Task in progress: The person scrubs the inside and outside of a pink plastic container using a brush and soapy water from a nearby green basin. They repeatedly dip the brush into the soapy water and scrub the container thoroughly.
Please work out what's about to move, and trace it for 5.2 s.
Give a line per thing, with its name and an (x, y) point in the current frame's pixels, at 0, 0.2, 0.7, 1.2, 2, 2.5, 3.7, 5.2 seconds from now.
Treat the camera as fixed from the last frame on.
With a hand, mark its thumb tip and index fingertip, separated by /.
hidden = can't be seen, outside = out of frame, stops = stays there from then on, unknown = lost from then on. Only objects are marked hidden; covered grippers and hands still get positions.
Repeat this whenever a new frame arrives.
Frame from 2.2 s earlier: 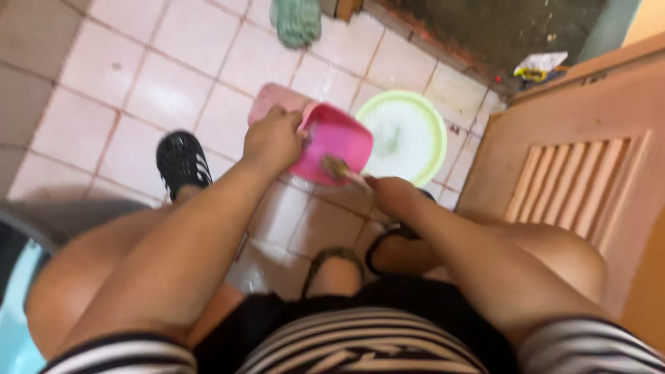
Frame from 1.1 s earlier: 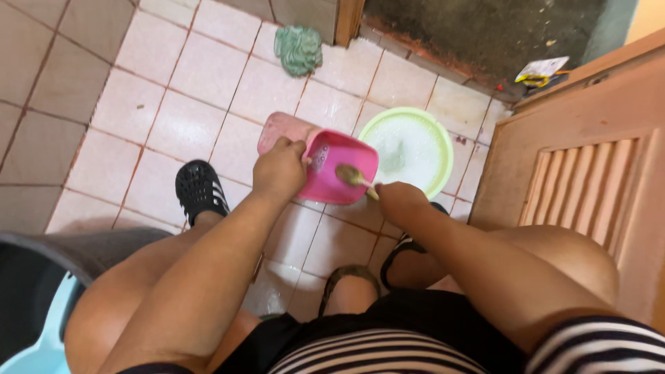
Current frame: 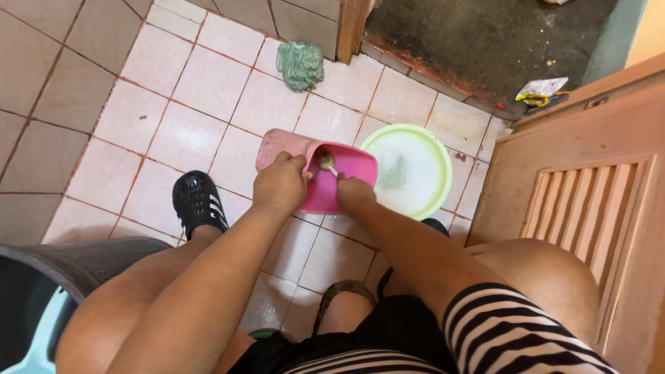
white-handled scrub brush: (334, 170) (329, 185) (352, 166) (362, 223) (366, 208) (382, 191) (316, 211) (306, 213)
left hand: (309, 175)/(303, 168) (309, 172)/(301, 168) (311, 169)/(303, 162) (310, 168)/(303, 156) (312, 167)/(304, 161) (312, 168)/(306, 161) (304, 177)/(300, 170) (275, 194)/(269, 202)
right hand: (342, 183)/(343, 177) (344, 200)/(344, 201) (366, 175)/(366, 176) (384, 242)/(376, 233) (397, 225)/(383, 214) (408, 201)/(400, 197) (337, 223)/(339, 224) (325, 225)/(333, 227)

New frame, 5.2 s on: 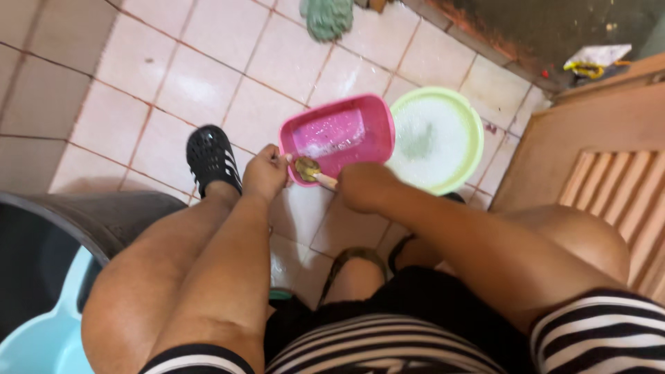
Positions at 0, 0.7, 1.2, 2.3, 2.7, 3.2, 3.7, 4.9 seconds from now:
pink plastic container: (338, 137) (338, 141) (316, 140) (325, 131) (325, 127) (334, 128) (334, 130) (336, 135)
white-handled scrub brush: (322, 178) (413, 160) (424, 134) (364, 163) (349, 170) (372, 159) (398, 124) (341, 145)
left hand: (290, 156)/(283, 165) (306, 145)/(294, 142) (287, 134)/(273, 134) (317, 118)/(313, 111) (328, 121)/(321, 116) (326, 116)/(318, 117) (323, 118)/(318, 115) (310, 125)/(301, 125)
right hand: (342, 191)/(349, 194) (462, 176)/(448, 176) (427, 166)/(431, 166) (394, 180)/(381, 167) (380, 196)/(366, 173) (406, 170)/(392, 162) (429, 132)/(428, 130) (361, 158)/(361, 157)

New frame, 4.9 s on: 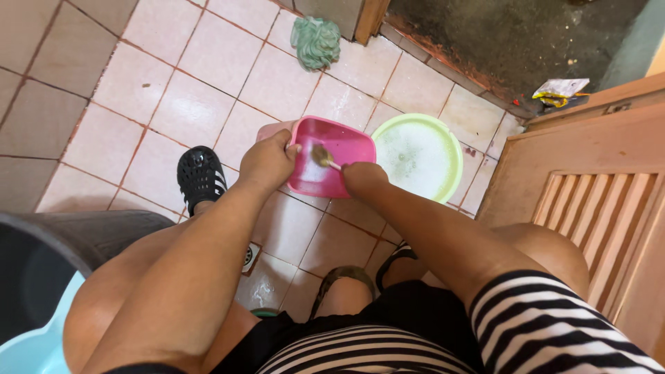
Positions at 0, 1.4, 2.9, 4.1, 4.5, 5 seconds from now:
white-handled scrub brush: (331, 163) (303, 167) (324, 147) (298, 201) (299, 198) (317, 190)
left hand: (298, 146)/(290, 146) (274, 172)/(268, 173) (269, 170)/(264, 177) (276, 172)/(267, 171) (275, 165)/(268, 164) (273, 165)/(266, 164)
right hand: (351, 176)/(351, 175) (304, 168)/(309, 187) (327, 158)/(324, 157) (315, 209)/(312, 209) (315, 224)/(312, 210) (339, 208)/(339, 198)

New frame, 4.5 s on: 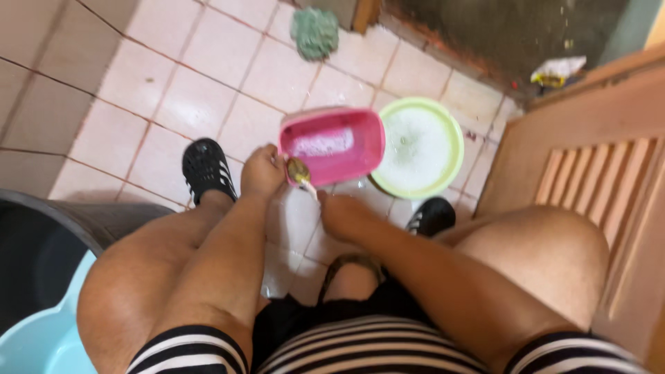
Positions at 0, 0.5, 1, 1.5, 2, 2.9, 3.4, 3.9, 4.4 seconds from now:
pink plastic container: (331, 144) (330, 146) (331, 145) (328, 143) (327, 142) (330, 137) (327, 129) (325, 133) (317, 107)
white-handled scrub brush: (308, 185) (324, 177) (338, 157) (351, 175) (332, 176) (302, 159) (308, 129) (322, 121) (327, 107)
left hand: (284, 155)/(277, 154) (282, 156)/(275, 155) (283, 149)/(275, 152) (281, 150)/(272, 152) (280, 150)/(272, 153) (282, 150)/(275, 150) (279, 143)/(272, 143) (278, 143)/(272, 145) (277, 127)/(273, 131)
right hand: (323, 208)/(320, 196) (346, 193)/(345, 186) (362, 166)/(353, 163) (371, 191)/(361, 183) (361, 189)/(352, 181) (306, 160)/(312, 164) (324, 130)/(319, 132) (334, 130)/(338, 132) (327, 119)/(337, 121)

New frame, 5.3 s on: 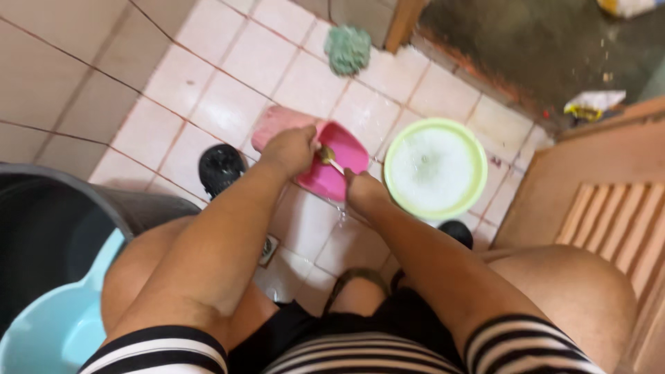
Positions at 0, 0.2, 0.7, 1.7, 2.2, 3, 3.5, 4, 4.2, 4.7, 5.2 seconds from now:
pink plastic container: (316, 154) (316, 147) (317, 144) (311, 146) (313, 148) (313, 139) (304, 172) (350, 184) (359, 171) (347, 146) (352, 143)
white-handled scrub brush: (337, 166) (333, 172) (319, 165) (359, 197) (364, 193) (333, 158) (368, 211) (385, 192) (369, 174) (349, 135) (354, 136)
left hand: (317, 141)/(313, 137) (314, 135)/(309, 134) (299, 129)/(298, 123) (305, 129)/(301, 118) (310, 132)/(308, 121) (317, 146)/(311, 127) (295, 151)/(298, 149) (303, 171)/(296, 175) (313, 180)/(305, 184) (317, 178)/(317, 182) (322, 176)/(321, 181)
right hand: (351, 181)/(347, 174) (352, 190)/(348, 182) (332, 176)/(331, 176) (388, 219)/(375, 201) (389, 207)/(384, 199) (347, 170)/(348, 166) (395, 226)/(388, 221) (408, 211)/(398, 200) (380, 187)/(377, 184) (346, 141)/(347, 142) (352, 151)/(353, 151)

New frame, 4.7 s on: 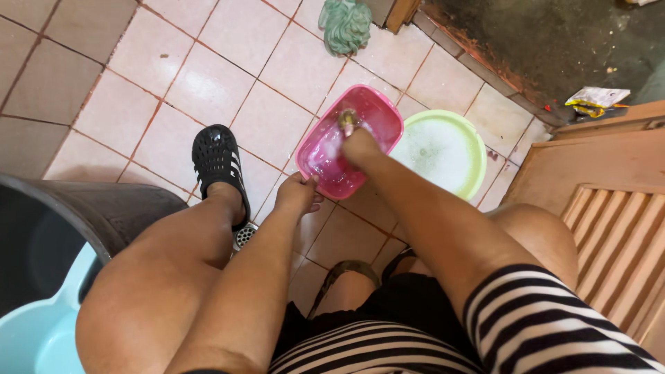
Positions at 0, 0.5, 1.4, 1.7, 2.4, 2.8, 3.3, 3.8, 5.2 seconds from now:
pink plastic container: (348, 141) (353, 137) (351, 141) (351, 141) (354, 142) (344, 136) (374, 153) (371, 166) (335, 114)
white-handled scrub brush: (349, 129) (355, 129) (330, 158) (355, 131) (330, 171) (338, 177) (389, 209) (402, 218) (357, 141)
left hand: (317, 177)/(317, 180) (322, 174)/(320, 178) (319, 178)/(318, 183) (320, 177)/(320, 183) (321, 178)/(322, 182) (303, 163)/(303, 171) (302, 169)/(294, 158) (295, 168)/(286, 160) (294, 141)/(289, 143)
right hand: (347, 136)/(347, 136) (354, 147)/(354, 146) (326, 155)/(338, 175) (351, 131)/(351, 147) (335, 180)/(337, 181) (360, 188)/(349, 181) (436, 247)/(417, 226) (442, 248)/(434, 225) (375, 167)/(372, 148)

